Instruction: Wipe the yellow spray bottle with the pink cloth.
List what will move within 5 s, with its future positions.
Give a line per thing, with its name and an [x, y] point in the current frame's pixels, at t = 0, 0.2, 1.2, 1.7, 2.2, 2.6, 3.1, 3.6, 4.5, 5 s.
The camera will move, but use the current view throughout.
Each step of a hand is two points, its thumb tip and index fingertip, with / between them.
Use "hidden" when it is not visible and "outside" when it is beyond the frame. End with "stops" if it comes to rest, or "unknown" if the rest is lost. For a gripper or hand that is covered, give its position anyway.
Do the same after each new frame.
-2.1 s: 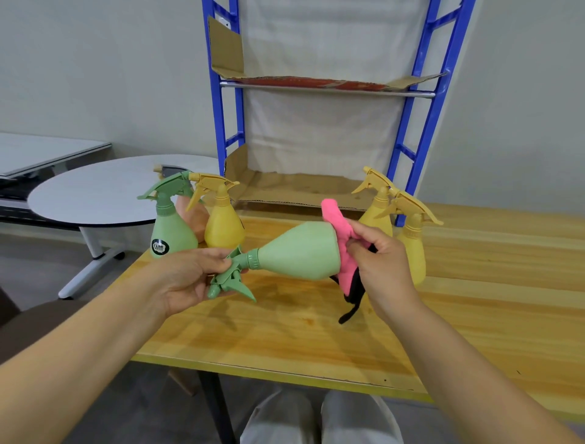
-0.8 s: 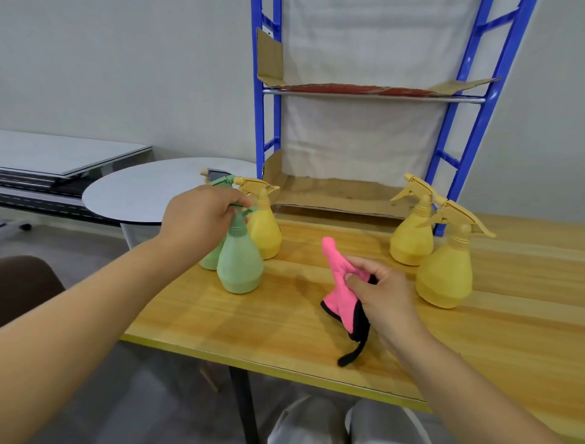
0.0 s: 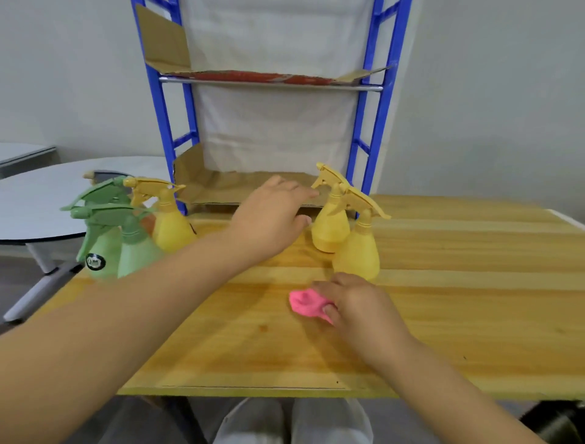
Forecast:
pink cloth with black edge: [309, 304] [318, 308] [290, 271] [273, 284] [278, 251] [291, 303] [296, 285] [291, 259] [270, 280] [270, 262]
yellow spray bottle: [357, 247] [357, 247] [280, 278] [279, 260] [278, 273] [278, 265] [277, 265] [279, 277] [261, 266] [261, 274]
left hand: [310, 212]/[318, 181] [347, 201]/[357, 162] [269, 218]/[274, 216] [282, 215]/[291, 220] [282, 209]/[291, 213] [282, 209]/[295, 211] [286, 212]/[296, 216] [305, 219]/[303, 232] [275, 217]/[271, 224] [270, 216]/[272, 226]
right hand: [325, 312]/[309, 294] [322, 325]/[318, 292] [313, 284]/[290, 267] [286, 309]/[268, 279] [294, 269]/[269, 246] [297, 315]/[285, 307] [312, 287]/[292, 285] [309, 263]/[288, 256] [285, 287]/[261, 278] [286, 267]/[265, 259]

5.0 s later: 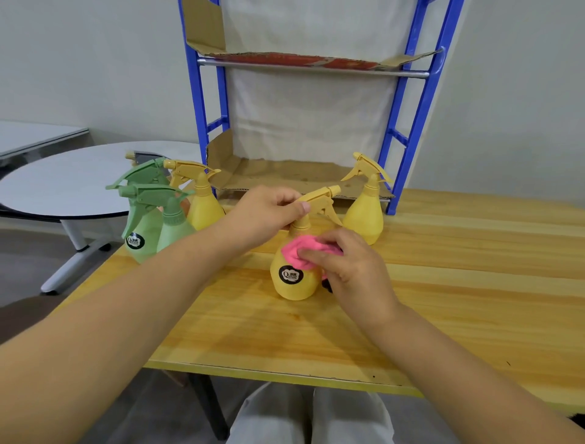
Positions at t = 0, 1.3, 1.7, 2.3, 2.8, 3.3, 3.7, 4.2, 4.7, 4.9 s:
pink cloth with black edge: [306, 251] [342, 269] [319, 290] [337, 272] [342, 266] [337, 268] [322, 274] [340, 258] [333, 256] [301, 250]
yellow spray bottle: [294, 263] [297, 267] [280, 273] [296, 269] [297, 270] [297, 268] [295, 263] [303, 274] [310, 283] [313, 288]
left hand: [308, 203]/[309, 215] [258, 218]/[266, 225] [236, 236]/[244, 241] [249, 234]/[261, 235] [250, 232]/[252, 242] [239, 200]/[258, 234] [248, 257]/[255, 250] [244, 250]/[271, 221] [252, 244]/[284, 224] [258, 242]/[289, 216]
right hand: [322, 257]/[301, 247] [357, 271]/[336, 249] [312, 295]/[313, 287] [347, 267]/[328, 249] [352, 261]/[333, 241] [347, 271]/[330, 249] [338, 285]/[318, 267] [347, 253]/[326, 240] [340, 255]/[323, 243] [313, 255]/[295, 247]

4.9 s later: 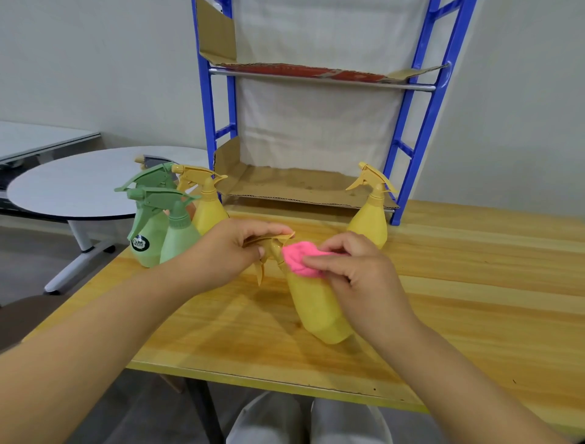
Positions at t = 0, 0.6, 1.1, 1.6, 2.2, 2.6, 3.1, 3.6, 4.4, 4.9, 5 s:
pink cloth with black edge: [304, 258] [311, 259] [299, 225] [344, 244] [308, 253] [327, 229] [326, 292] [351, 288] [368, 256] [355, 283] [346, 281]
yellow spray bottle: [315, 297] [293, 272] [297, 272] [304, 282] [294, 294] [291, 291] [286, 287] [293, 280] [311, 260] [304, 239] [314, 233]
left hand: [262, 248]/[294, 224] [288, 217]/[298, 205] [292, 197]/[312, 204] [302, 203]/[321, 219] [311, 215]/[325, 213] [307, 212]/[325, 216] [311, 239]/[300, 236] [251, 242]/[254, 253] [267, 252]/[272, 257] [272, 255]/[276, 258] [276, 255]/[279, 257]
right hand: [317, 263]/[299, 255] [326, 273]/[310, 250] [306, 227]/[297, 220] [362, 248]/[339, 236] [316, 251]/[306, 243] [340, 220]/[332, 215] [342, 302]/[325, 285] [354, 290]/[343, 263] [379, 254]/[371, 228] [358, 282]/[360, 244] [350, 283]/[347, 250]

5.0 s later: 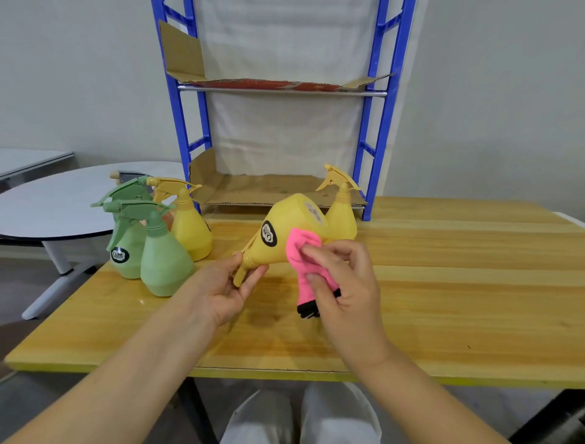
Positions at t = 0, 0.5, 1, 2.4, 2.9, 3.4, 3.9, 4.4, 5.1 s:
pink cloth with black edge: [307, 268] [333, 268] [297, 273] [282, 275] [245, 245] [228, 267] [272, 259] [341, 244] [362, 225]
yellow spray bottle: [282, 231] [279, 239] [209, 292] [227, 256] [236, 259] [235, 247] [222, 241] [231, 259] [231, 259]
yellow spray bottle: [341, 218] [341, 218] [341, 218] [341, 218] [341, 218] [341, 218] [341, 218] [341, 218] [332, 239]
left hand: [248, 254]/[251, 255] [234, 249]/[238, 253] [170, 247]/[171, 248] [211, 200]/[241, 189] [234, 204]/[239, 200] [232, 198]/[231, 199] [216, 191]/[226, 185] [321, 172]/[334, 157] [327, 174]/[330, 177]
right hand: [313, 270]/[305, 241] [333, 261]/[330, 248] [296, 264]/[289, 247] [283, 274]/[271, 255] [257, 256]/[240, 237] [247, 285]/[221, 270] [290, 276]/[270, 260] [353, 257]/[339, 243] [369, 234]/[359, 217]

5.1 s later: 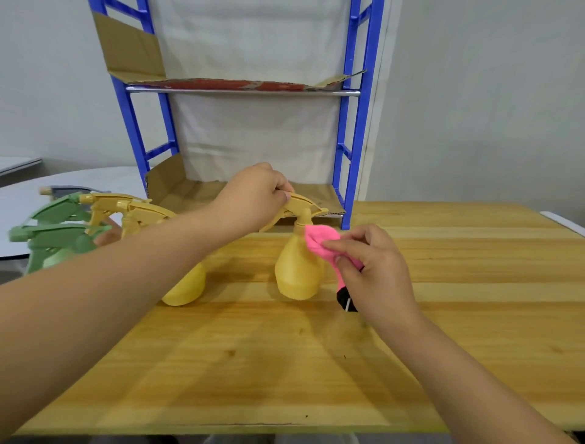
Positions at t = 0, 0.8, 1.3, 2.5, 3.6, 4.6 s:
pink cloth with black edge: [326, 246] [264, 260] [269, 318] [283, 273] [304, 319] [278, 335]
yellow spray bottle: [298, 259] [278, 313] [285, 295] [275, 298] [272, 302] [264, 297]
left hand: [286, 187]/[292, 190] [258, 233]/[280, 230] [263, 231]/[285, 223] [281, 245]/[293, 241] [300, 250]/[290, 252] [265, 251]/[267, 253]
right hand: [335, 256]/[322, 238] [270, 262]/[255, 255] [293, 330]/[263, 315] [300, 276]/[278, 277] [328, 322]/[306, 332] [285, 345]/[268, 342]

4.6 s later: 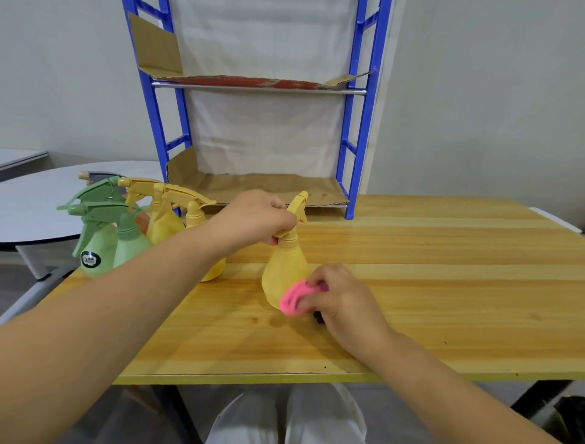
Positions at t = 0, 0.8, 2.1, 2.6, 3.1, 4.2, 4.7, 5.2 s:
pink cloth with black edge: [300, 298] [303, 233] [302, 271] [300, 274] [283, 286] [303, 265] [296, 284] [315, 283]
yellow spray bottle: [285, 268] [287, 269] [280, 273] [260, 288] [241, 286] [251, 272] [243, 264] [256, 279]
left hand: [291, 224]/[291, 228] [286, 225]/[302, 228] [293, 234]/[280, 234] [227, 260]/[231, 252] [199, 271]/[201, 272] [204, 274]/[213, 273] [195, 271]/[200, 267] [221, 286]/[221, 271]
right hand: [306, 307]/[292, 303] [326, 247]/[300, 236] [310, 275]/[301, 245] [300, 265]/[292, 257] [287, 290]/[271, 275] [307, 259]/[296, 238] [298, 279]/[287, 255] [316, 275]/[300, 253]

